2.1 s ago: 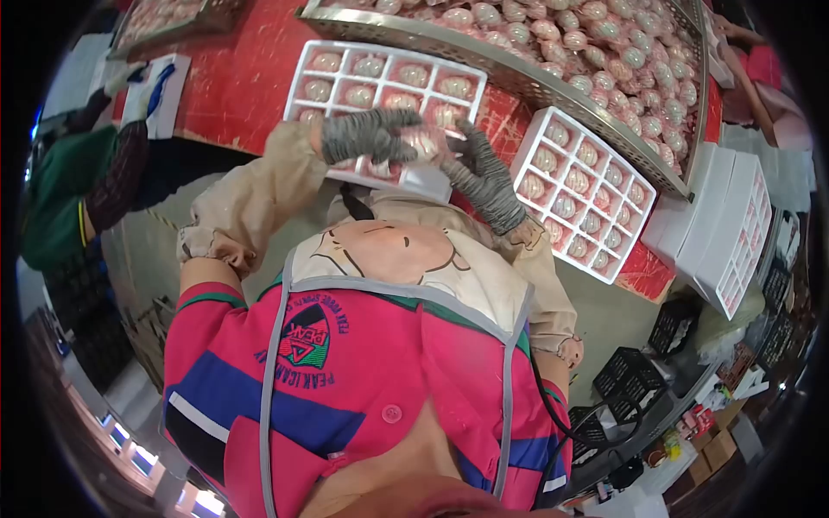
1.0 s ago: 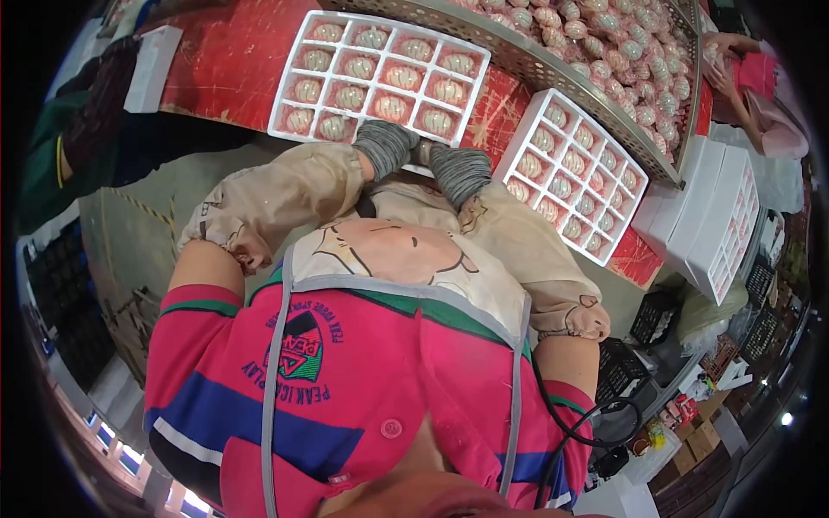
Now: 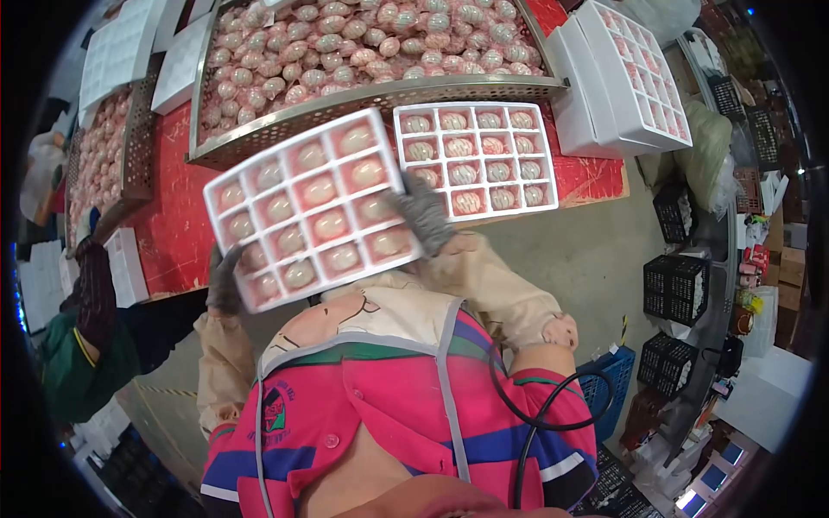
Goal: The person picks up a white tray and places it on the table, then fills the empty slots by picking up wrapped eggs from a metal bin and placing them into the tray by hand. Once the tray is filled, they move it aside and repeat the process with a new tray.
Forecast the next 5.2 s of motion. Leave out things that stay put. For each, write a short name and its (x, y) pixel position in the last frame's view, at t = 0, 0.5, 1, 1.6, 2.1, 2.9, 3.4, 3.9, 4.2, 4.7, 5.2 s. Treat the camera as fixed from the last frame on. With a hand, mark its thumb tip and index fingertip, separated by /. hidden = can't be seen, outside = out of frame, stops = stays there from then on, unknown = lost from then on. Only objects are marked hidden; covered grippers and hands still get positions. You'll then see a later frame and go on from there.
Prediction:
white foam egg tray: (313, 210) (483, 156) (499, 169) (468, 140) stops
white foam egg tray: hidden outside outside outside (227, 174) (290, 210) (276, 204) stops
plastic-wrapped egg: (387, 243) (552, 205) (551, 196) stops
plastic-wrapped egg: hidden hidden hidden hidden hidden hidden hidden (123, 156) (172, 187) (197, 171) (194, 181)
left hand: (240, 249)/(238, 232) (411, 173)/(400, 155) (318, 44)/(306, 21) outside (149, 214)/(153, 200) (195, 95)/(199, 82) (219, 53)/(225, 40) (160, 142)/(165, 126) (203, 186)/(205, 172) (224, 180)/(221, 166) (229, 174)/(229, 170)
right hand: (386, 196)/(389, 181) (566, 166)/(560, 161) (580, 172)/(579, 166) (557, 149)/(556, 141) (538, 109)/(546, 88) (280, 235)/(270, 208) (275, 227)/(270, 200) (266, 220)/(265, 201) (240, 190)/(248, 174) (222, 175)/(233, 161) (244, 171)/(250, 165)

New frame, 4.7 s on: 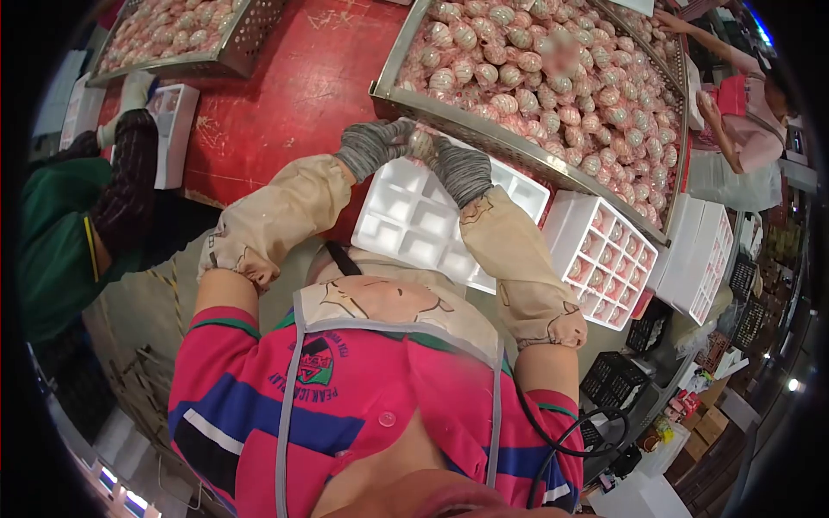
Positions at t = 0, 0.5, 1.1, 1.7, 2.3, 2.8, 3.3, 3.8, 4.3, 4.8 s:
plastic-wrapped egg: (421, 145) (407, 150) (391, 155) stops
plastic-wrapped egg: hidden hidden (454, 85) (450, 173) (445, 166) stops
plastic-wrapped egg: hidden hidden hidden hidden hidden hidden (502, 171) (477, 167) (469, 168) (470, 167)
left hand: (408, 151)/(407, 128) (406, 140)/(402, 131) (389, 164)/(382, 153) (440, 177)/(447, 155) (430, 165)/(427, 156) (434, 165)/(426, 156) (475, 172)/(477, 151) (471, 177)/(472, 158) (463, 170)/(461, 158) (464, 170)/(456, 161)
right hand: (422, 152)/(434, 140) (415, 142)/(419, 137) (475, 79)/(474, 81) (460, 159)/(465, 151) (444, 162)/(453, 155) (501, 122)/(505, 117) (522, 162)/(522, 152) (489, 182)/(497, 164) (475, 168)/(481, 154) (558, 148)/(563, 145)

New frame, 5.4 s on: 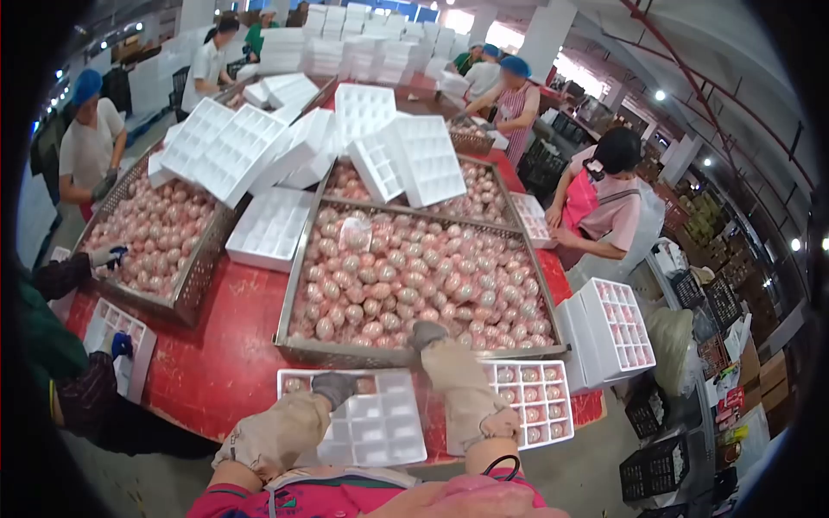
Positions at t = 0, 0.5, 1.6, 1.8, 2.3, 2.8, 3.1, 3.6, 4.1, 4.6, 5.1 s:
plastic-wrapped egg: hidden (408, 377) (394, 381) stops
left hand: (362, 384)/(354, 382) (363, 383)/(363, 382) (385, 386)/(385, 375) (383, 389)/(384, 376) (382, 382)/(381, 377) (353, 404)/(354, 390) (284, 421)/(277, 406) (275, 415)/(269, 400) (287, 411)/(283, 396) (294, 405)/(289, 398) (283, 411)/(283, 399)
right hand: (413, 338)/(415, 334) (427, 366)/(424, 366) (395, 385)/(401, 377) (395, 387)/(402, 375) (386, 376)/(392, 371) (401, 329)/(406, 317) (403, 325)/(413, 314) (299, 399)/(300, 394) (301, 408)/(306, 402) (297, 334)/(304, 326) (330, 296)/(332, 286)

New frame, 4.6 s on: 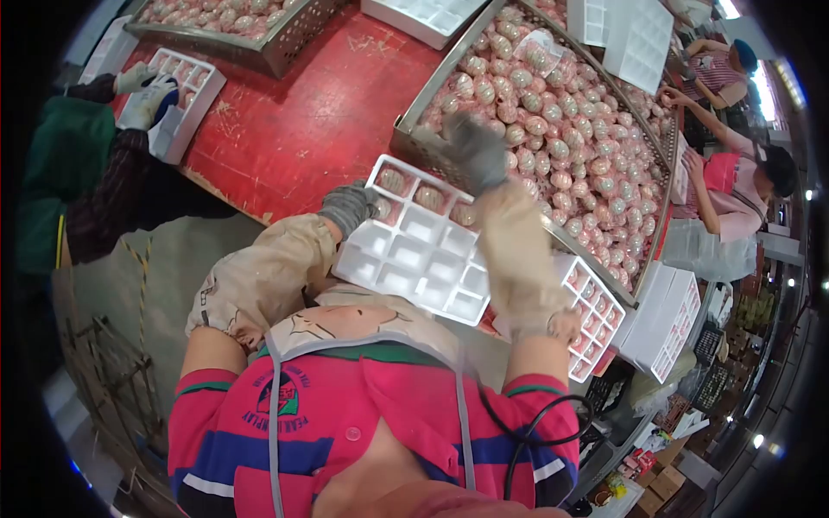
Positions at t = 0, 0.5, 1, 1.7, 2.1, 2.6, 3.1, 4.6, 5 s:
left hand: (377, 208)/(374, 196) (364, 214)/(371, 199) (404, 237)/(409, 214) (408, 229)/(407, 216) (412, 220)/(408, 216) (427, 246)/(432, 229) (433, 233)/(432, 226) (414, 224)/(408, 216) (374, 222)/(377, 209)
right hand: (438, 133)/(449, 126) (487, 102)/(495, 93) (431, 241)/(435, 232) (430, 242)/(440, 228) (423, 231)/(432, 223) (490, 187)/(490, 185) (454, 228)/(453, 220) (427, 230)/(430, 225) (465, 99)/(466, 82)

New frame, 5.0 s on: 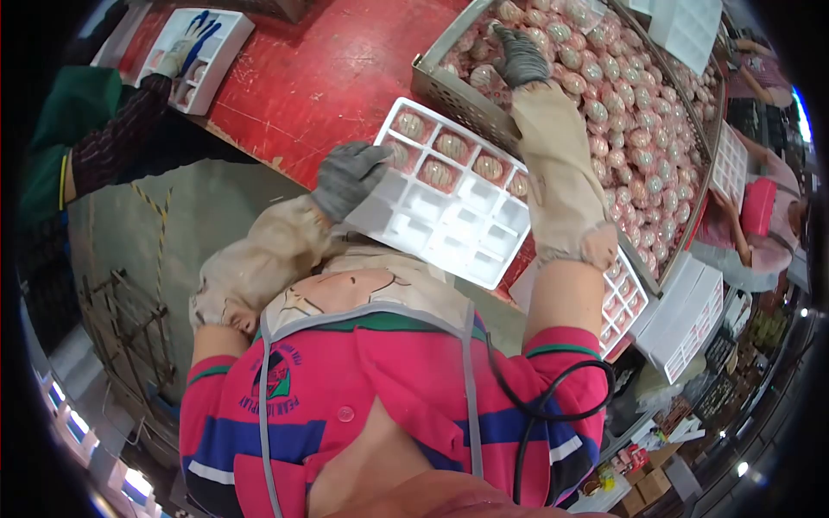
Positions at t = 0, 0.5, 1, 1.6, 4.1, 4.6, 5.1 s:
plastic-wrapped egg: hidden (515, 98) (489, 215) (483, 235) hidden hidden hidden
plastic-wrapped egg: hidden hidden hidden hidden (596, 191) (500, 209) (488, 204)
left hand: (383, 166)/(387, 152) (376, 171)/(379, 157) (480, 219)/(490, 192) (458, 245)/(471, 232) (466, 188)/(475, 171) (488, 208)/(501, 183) (477, 203)/(478, 193)
right hand: (495, 44)/(497, 27) (533, 81)/(513, 74) (507, 203)/(511, 201) (488, 256)/(505, 263) (612, 203)/(600, 188) (500, 220)/(513, 210) (492, 216)/(502, 212)

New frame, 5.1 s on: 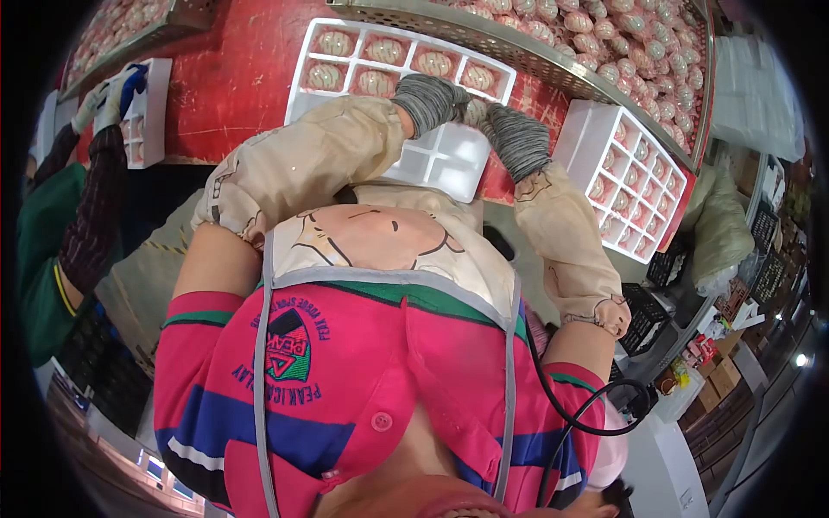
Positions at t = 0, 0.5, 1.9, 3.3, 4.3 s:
plastic-wrapped egg: hidden hidden hidden (465, 18) (420, 126)
left hand: (461, 114)/(459, 104) (444, 102)/(447, 88) (452, 149)/(455, 130) (442, 4)/outside (413, 133)/(405, 120)
right hand: (483, 123)/(494, 116) (509, 17)/(508, 12) (486, 158)/(497, 141) (473, 146)/(484, 141) (431, 140)/(439, 121)

